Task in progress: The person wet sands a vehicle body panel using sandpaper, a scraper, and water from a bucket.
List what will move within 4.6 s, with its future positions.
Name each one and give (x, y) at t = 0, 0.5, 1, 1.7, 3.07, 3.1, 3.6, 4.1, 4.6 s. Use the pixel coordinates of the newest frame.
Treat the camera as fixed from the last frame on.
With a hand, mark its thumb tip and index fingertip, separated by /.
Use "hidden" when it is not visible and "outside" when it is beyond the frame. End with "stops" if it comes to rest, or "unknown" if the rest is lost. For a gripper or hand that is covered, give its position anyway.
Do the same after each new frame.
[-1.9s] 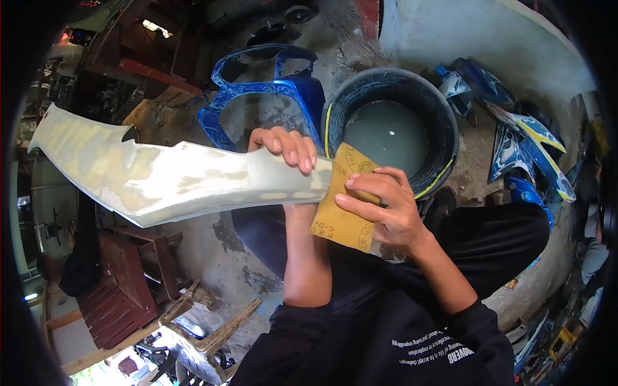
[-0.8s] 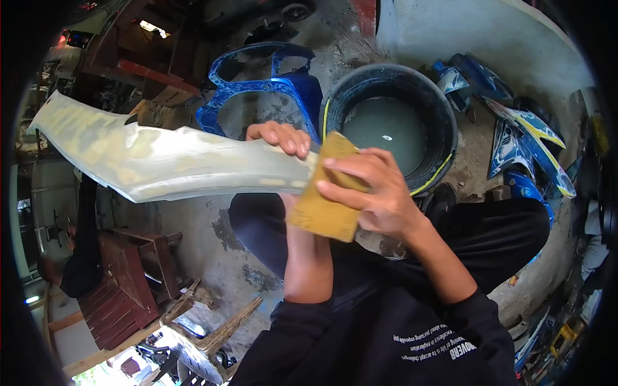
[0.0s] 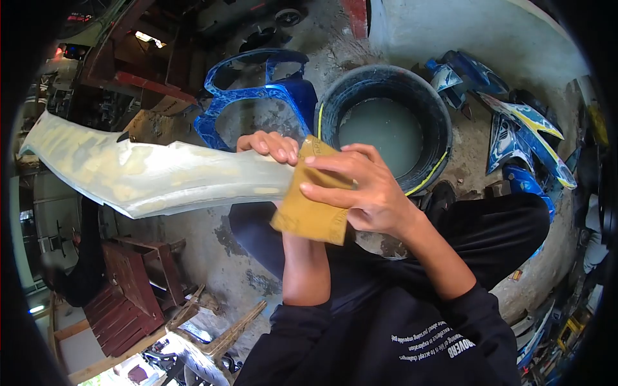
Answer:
long grey and cream body panel: (179, 178) (184, 180) (181, 178) (182, 169) (192, 171) (194, 171) (191, 172) (187, 179) (186, 182)
yellow-backed sandpaper sheet: (316, 191) (345, 194) (318, 208) (333, 200) (345, 196) (347, 196) (322, 202) (333, 203) (330, 204)
left hand: (232, 175)/(261, 151) (241, 170)/(267, 151) (241, 173)/(264, 153) (244, 170)/(269, 148) (251, 168)/(272, 147) (251, 168)/(272, 146) (251, 171)/(273, 149) (244, 176)/(267, 152) (241, 178)/(267, 152)
right hand: (341, 201)/(308, 193) (356, 195)/(344, 193) (335, 206)/(321, 204) (345, 198)/(335, 196) (354, 193)/(341, 189) (358, 192)/(346, 188) (346, 195)/(331, 191) (347, 200)/(334, 196) (342, 202)/(333, 194)

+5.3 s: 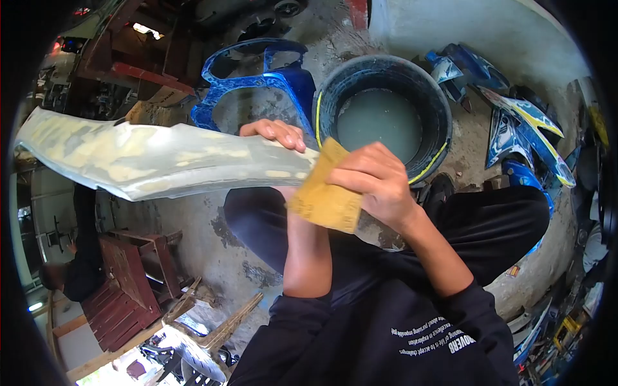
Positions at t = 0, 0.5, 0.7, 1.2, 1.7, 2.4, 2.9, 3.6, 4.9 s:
long grey and cream body panel: (183, 160) (180, 163) (177, 161) (178, 164) (177, 153) (178, 154) (180, 147) (171, 146) (160, 170)
yellow-backed sandpaper sheet: (327, 188) (314, 190) (319, 195) (327, 190) (329, 185) (335, 188) (294, 185) (294, 185) (327, 187)
left hand: (245, 160)/(271, 136) (246, 162)/(265, 137) (246, 161)/(265, 137) (241, 159)/(267, 136) (233, 156)/(269, 137) (246, 150)/(274, 137) (240, 145)/(275, 136) (257, 149)/(270, 135) (233, 158)/(256, 146)
right hand: (348, 182)/(333, 177) (335, 187)/(321, 181) (344, 188)/(330, 183) (344, 188)/(331, 181) (345, 185)/(336, 176) (341, 187)/(334, 177) (313, 187)/(302, 172) (312, 183)/(298, 170) (344, 182)/(331, 176)

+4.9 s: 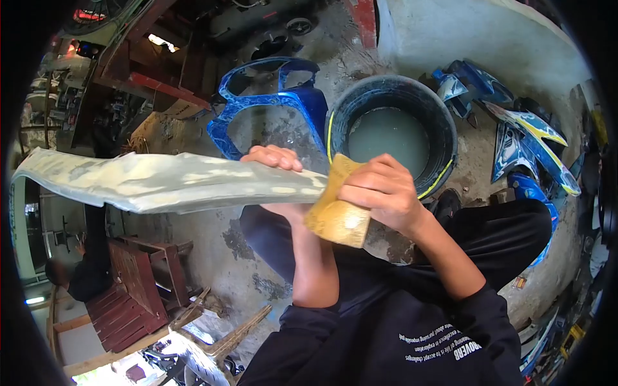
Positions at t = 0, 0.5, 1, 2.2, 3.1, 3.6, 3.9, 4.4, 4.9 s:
long grey and cream body panel: (188, 181) (190, 178) (186, 194) (188, 184) (190, 180) (200, 192) (196, 197) (194, 184) (205, 172)
yellow-backed sandpaper sheet: (340, 203) (317, 207) (346, 198) (338, 199) (327, 206) (370, 122) (391, 139) (376, 127) (345, 163)
left hand: (257, 175)/(277, 164) (258, 171)/(274, 160) (242, 184)/(266, 167) (237, 173)/(260, 164) (234, 177)/(266, 161) (244, 171)/(266, 165) (236, 176)/(259, 168) (231, 166)/(253, 157) (260, 155)/(286, 145)
right hand: (355, 198)/(344, 192) (337, 202)/(324, 199) (362, 191)/(347, 187) (350, 203)/(338, 197) (345, 196)/(335, 191) (373, 126)/(370, 127) (389, 144)/(395, 143) (377, 128)/(373, 127) (355, 179)/(339, 153)

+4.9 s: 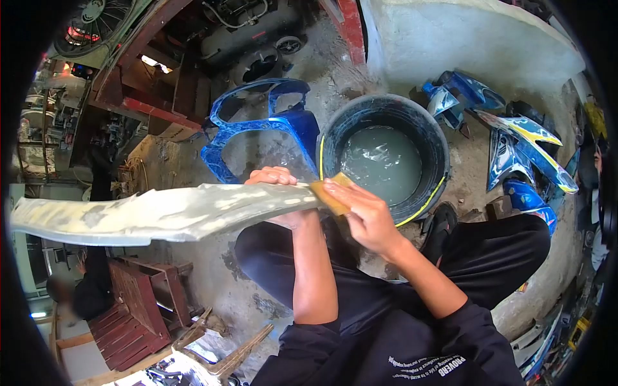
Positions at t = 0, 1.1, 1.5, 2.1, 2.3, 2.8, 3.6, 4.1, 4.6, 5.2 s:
long grey and cream body panel: (198, 211) (224, 196) (218, 195) (223, 204) (222, 214) (230, 198) (241, 205) (232, 194) (230, 184) (228, 196)
yellow-backed sandpaper sheet: (334, 194) (359, 189) (352, 196) (376, 176) (372, 189) (371, 198) (354, 202) (370, 199) (352, 203) (352, 194)
left hand: (249, 193)/(275, 180) (291, 176)/(304, 173) (282, 178)/(295, 173) (277, 190)/(290, 177) (268, 203)/(290, 182) (283, 197)/(303, 181) (320, 195)/(324, 184) (301, 200)/(315, 183) (312, 186)/(316, 170) (308, 193)/(307, 177)
right hand: (345, 208)/(327, 185) (373, 197)/(360, 189) (369, 197)/(355, 193) (384, 196)/(385, 172) (387, 203)/(389, 177) (376, 214)/(377, 185) (378, 219)/(369, 188) (369, 221)/(367, 184) (360, 222)/(349, 169) (354, 217)/(336, 180)

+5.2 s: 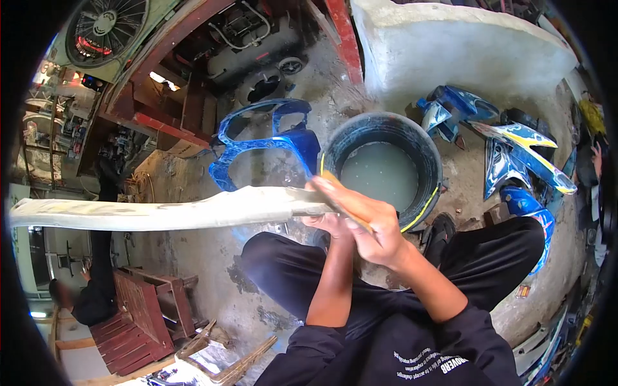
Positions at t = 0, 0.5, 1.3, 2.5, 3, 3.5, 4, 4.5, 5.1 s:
long grey and cream body panel: (237, 207) (201, 280) (192, 279) (195, 267) (192, 269) (193, 270) (197, 254) (196, 248) (190, 246)
yellow-backed sandpaper sheet: (343, 201) (341, 222) (344, 227) (338, 231) (322, 222) (308, 219) (327, 220) (337, 216) (329, 221)
left hand: (309, 204)/(308, 190) (293, 232)/(287, 207) (258, 231)/(265, 224) (252, 228)/(259, 230) (248, 225)/(258, 228) (249, 221)/(259, 227) (253, 217)/(260, 222) (255, 214)/(262, 218) (251, 217)/(259, 216)
right hand: (347, 222)/(329, 189) (362, 240)/(337, 224) (364, 244)/(334, 226) (352, 240)/(323, 220) (343, 234)/(314, 213) (331, 230)/(303, 209) (347, 229)/(319, 214) (349, 226)/(322, 211) (344, 232)/(315, 215)

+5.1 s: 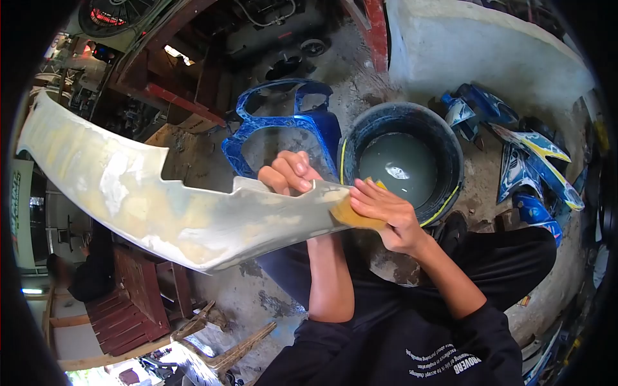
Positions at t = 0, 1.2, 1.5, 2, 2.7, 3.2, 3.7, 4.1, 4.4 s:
long grey and cream body panel: (205, 224) (184, 208) (196, 209) (208, 228) (212, 236) (217, 242) (221, 233) stops
yellow-backed sandpaper sheet: (359, 207) (269, 209) (335, 206) (374, 205) (341, 203) (357, 195) (366, 186) (383, 195) (362, 188)
left hand: (282, 193)/(287, 193) (302, 197)/(307, 197) (302, 193)/(306, 196) (280, 189)/(289, 197) (287, 199)/(293, 201) (290, 198)/(300, 203) (295, 199)/(293, 172) stops
right hand: (372, 220)/(346, 198) (316, 218)/(267, 190) (348, 213)/(312, 195) (384, 219)/(361, 194) (360, 218)/(340, 188) (367, 212)/(352, 190) (379, 203)/(368, 191) (386, 208)/(373, 192) (375, 203)/(361, 185)

